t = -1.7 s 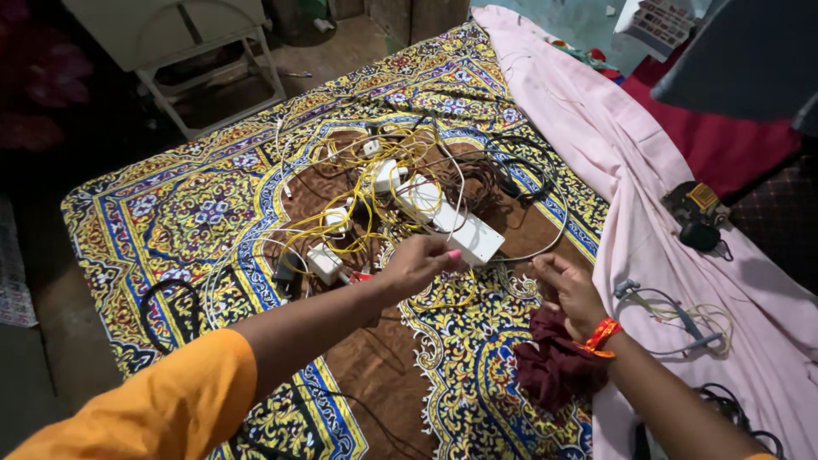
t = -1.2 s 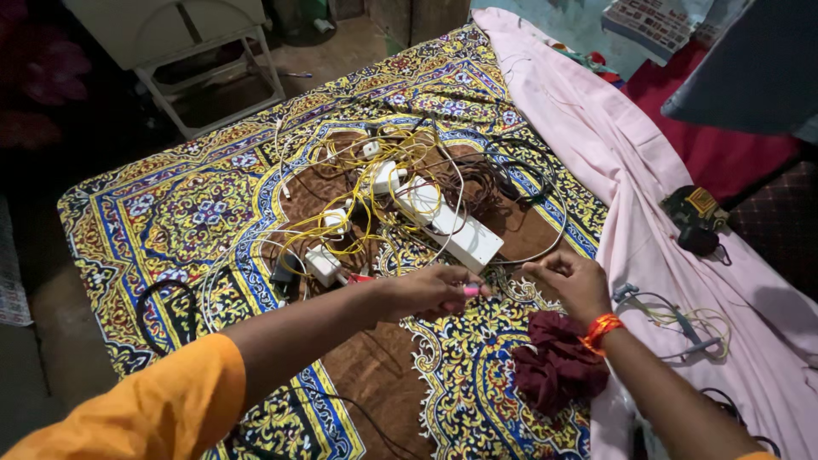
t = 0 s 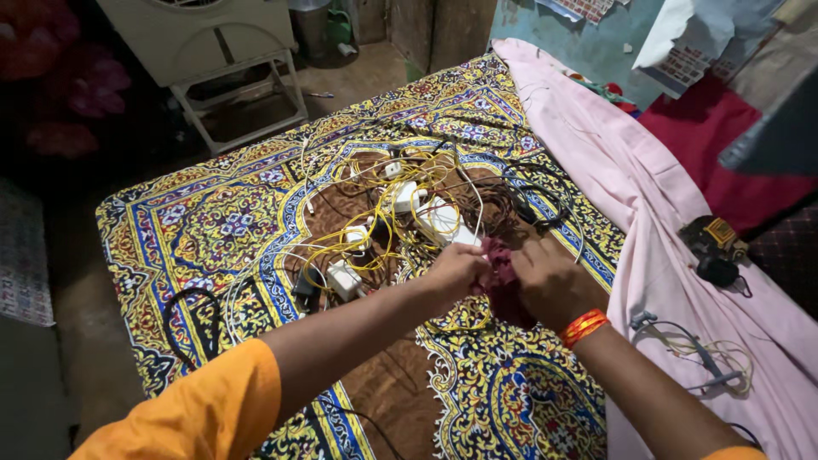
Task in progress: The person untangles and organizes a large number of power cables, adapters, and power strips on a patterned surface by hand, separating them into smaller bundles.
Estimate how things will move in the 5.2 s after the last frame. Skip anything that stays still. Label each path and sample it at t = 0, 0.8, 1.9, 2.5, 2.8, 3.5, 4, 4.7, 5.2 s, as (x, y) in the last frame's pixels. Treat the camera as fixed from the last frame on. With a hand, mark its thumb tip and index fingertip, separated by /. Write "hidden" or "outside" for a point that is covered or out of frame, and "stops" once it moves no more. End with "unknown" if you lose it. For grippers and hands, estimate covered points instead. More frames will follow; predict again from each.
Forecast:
maroon cloth: (506, 284) (507, 301) (460, 330) (456, 365) (471, 392) (533, 378) (546, 358) stops
black USB cable: (489, 259) (467, 225) (482, 256) (440, 264) (420, 307) (383, 435) (410, 376) (382, 407) (383, 400)
left hand: (489, 272)/(490, 266) (421, 193)/(416, 198) (457, 243)/(445, 237) (414, 227)/(439, 253) (368, 238)/(371, 257) (242, 267)/(260, 280) (346, 311)/(362, 299) (287, 412)/(291, 421) (285, 412)/(289, 426)
right hand: (524, 273)/(521, 263) (526, 241)/(521, 235) (483, 278)/(501, 282) (442, 287)/(458, 287) (452, 335)/(470, 342) (553, 369)/(562, 327) (439, 383)/(446, 393) (413, 423)/(415, 402) (315, 406)/(311, 397)

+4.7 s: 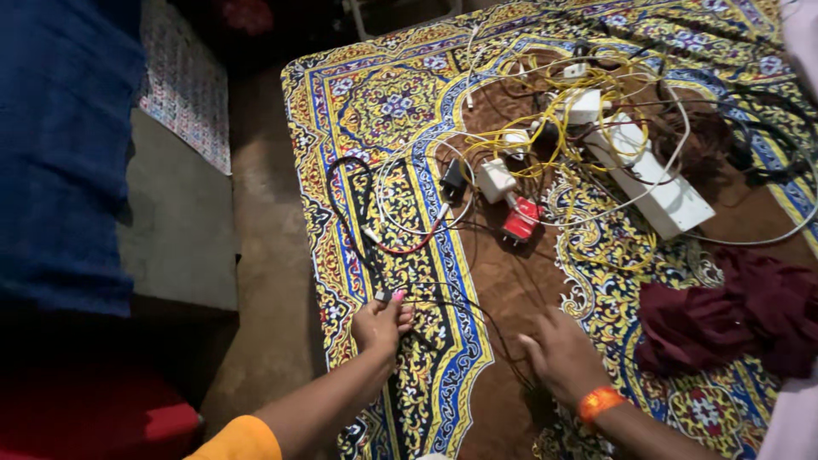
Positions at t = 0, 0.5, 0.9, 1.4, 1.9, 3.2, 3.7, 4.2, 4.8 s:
black USB cable: (486, 319) (490, 312) (456, 260) (537, 228) (623, 172) (646, 235) (651, 250) (660, 254) (609, 261)
left hand: (400, 295)/(401, 303) (399, 293)/(399, 306) (447, 245)/(466, 247) (442, 187)/(456, 192) (553, 196)/(506, 193) (615, 276)/(601, 289) (597, 287)/(589, 301) (593, 303)/(571, 310) (577, 298)/(554, 295)
right hand: (522, 340)/(528, 322) (426, 297)/(424, 288) (458, 264)/(453, 262) (613, 252)/(609, 275) (693, 158)/(687, 195) (750, 180)/(739, 206) (762, 200)/(765, 212) (788, 204)/(781, 225) (629, 283)/(648, 203)

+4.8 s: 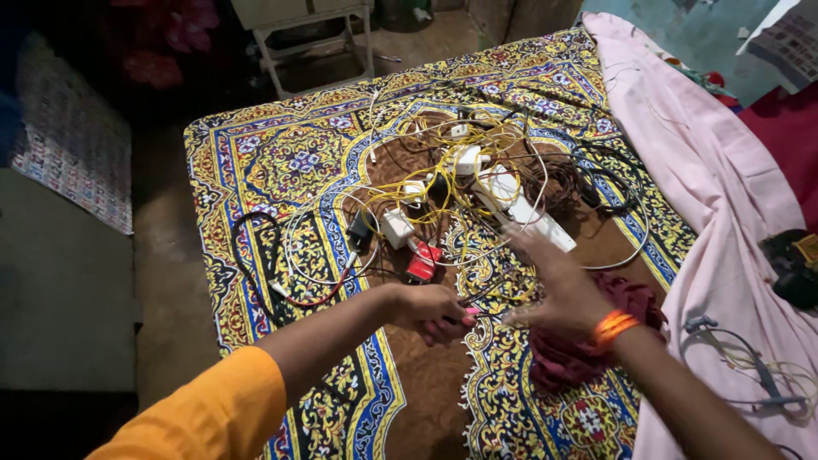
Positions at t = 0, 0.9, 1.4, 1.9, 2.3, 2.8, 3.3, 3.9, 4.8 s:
black USB cable: (496, 287) (491, 266) (487, 299) (495, 272) (489, 273) (486, 303) (498, 308) (499, 296) (549, 354)
left hand: (475, 324)/(455, 324) (471, 274)/(476, 297) (480, 295)/(478, 322) (482, 301)/(465, 294) (473, 307)/(460, 300) (482, 308)/(460, 328) (480, 321)/(483, 312) (479, 298)/(474, 313) (539, 365)/(533, 344)
right hand: (515, 305)/(518, 236) (526, 264)/(513, 277) (517, 270)/(494, 276) (518, 254)/(502, 268) (505, 251)/(493, 267) (491, 309)/(482, 270) (509, 314)/(514, 322) (513, 287)/(511, 264) (563, 366)/(553, 379)

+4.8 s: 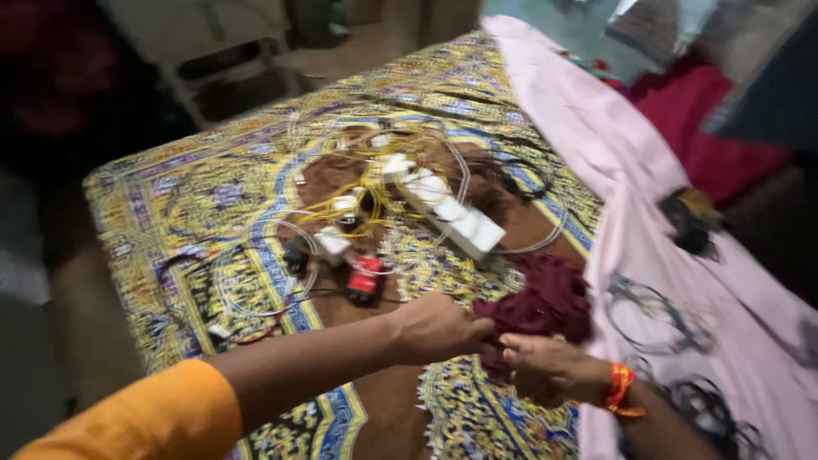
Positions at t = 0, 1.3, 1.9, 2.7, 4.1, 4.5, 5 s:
black USB cable: (493, 340) (621, 375) (604, 413) hidden hidden hidden hidden
thin dark brown cable: hidden hidden hidden hidden (393, 245) (387, 273) (374, 277)
black power adapter bundle with white tie: (645, 402) (718, 422) (647, 395) (665, 409) hidden hidden hidden
left hand: (485, 352)/(478, 333) (599, 385)/(596, 389) (606, 435)/(599, 406) (486, 339)/(505, 322) (391, 214)/(412, 237) (387, 185)/(398, 218) (385, 169)/(396, 204)
right hand: (508, 349)/(502, 363) (694, 424)/(748, 421) (619, 418)/(653, 394) (517, 338)/(557, 289) (398, 256)/(403, 254) (454, 258)/(455, 250) (445, 186)/(398, 227)

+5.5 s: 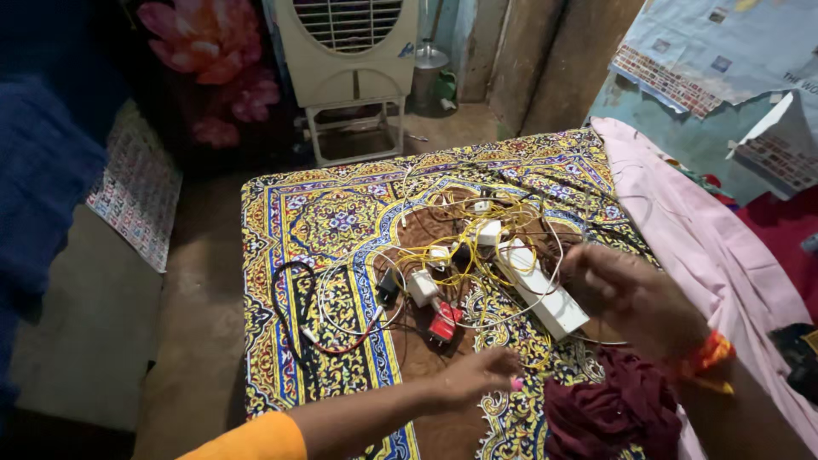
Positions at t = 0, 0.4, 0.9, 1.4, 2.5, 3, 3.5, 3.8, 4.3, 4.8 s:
thin dark brown cable: (537, 326) (518, 313) (516, 320) (498, 260) (458, 366) (463, 357) (473, 346) (457, 373) (450, 362) (472, 319)
left hand: (514, 349)/(521, 361) (496, 202)/(534, 224) (520, 305)/(531, 277) (475, 189)/(479, 155) (441, 303)/(446, 278) (446, 316)/(453, 297) (477, 308)/(476, 331) (431, 291)/(439, 308) (412, 301)/(421, 316) (449, 280)/(466, 291)
right hand: (591, 253)/(572, 270) (534, 378)/(534, 392) (582, 257)/(525, 274) (523, 316)/(513, 307) (483, 401)/(473, 394) (486, 352)/(479, 347) (516, 318)/(515, 311) (517, 373)/(534, 360) (531, 349)/(541, 345) (490, 320)/(482, 325)

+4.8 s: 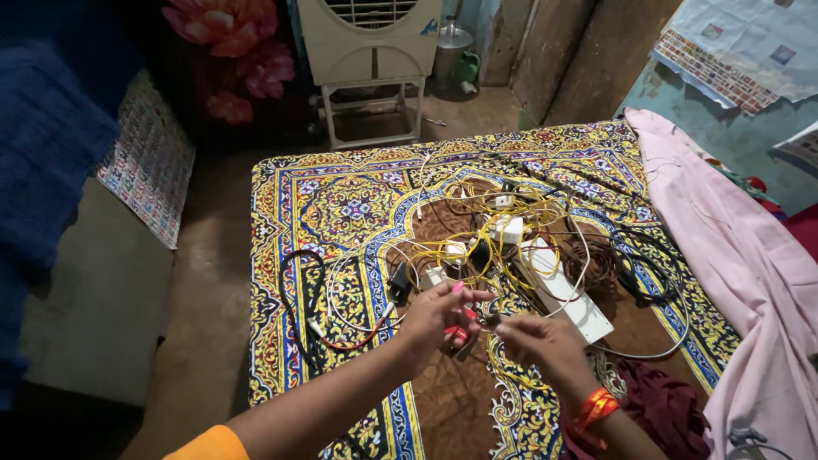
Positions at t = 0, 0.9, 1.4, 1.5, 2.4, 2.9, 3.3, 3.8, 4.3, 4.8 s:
maroon cloth: (649, 411) (649, 411) (649, 411) (649, 411) (649, 411) (649, 411) (649, 411) (649, 411) (656, 436) outside
thin dark brown cable: (483, 326) (439, 212) (444, 216) (449, 218) (522, 150) (566, 222) (541, 339) (470, 414) (466, 433) (476, 453)
left hand: (460, 283)/(478, 295) (399, 196)/(406, 205) (403, 209)/(412, 216) (409, 212)/(418, 220) (506, 199)/(489, 179) (533, 261)/(522, 285) (503, 359)/(493, 361) (451, 389)/(446, 395) (479, 383)/(485, 389) (553, 402)/(565, 409)
right hand: (503, 327)/(493, 331) (467, 228)/(473, 222) (478, 224)/(479, 218) (489, 213)/(489, 208) (559, 103)/(569, 89) (652, 200)/(639, 175) (637, 305)/(628, 287) (548, 446)/(550, 447) (576, 443)/(593, 414) (621, 431)/(594, 409)

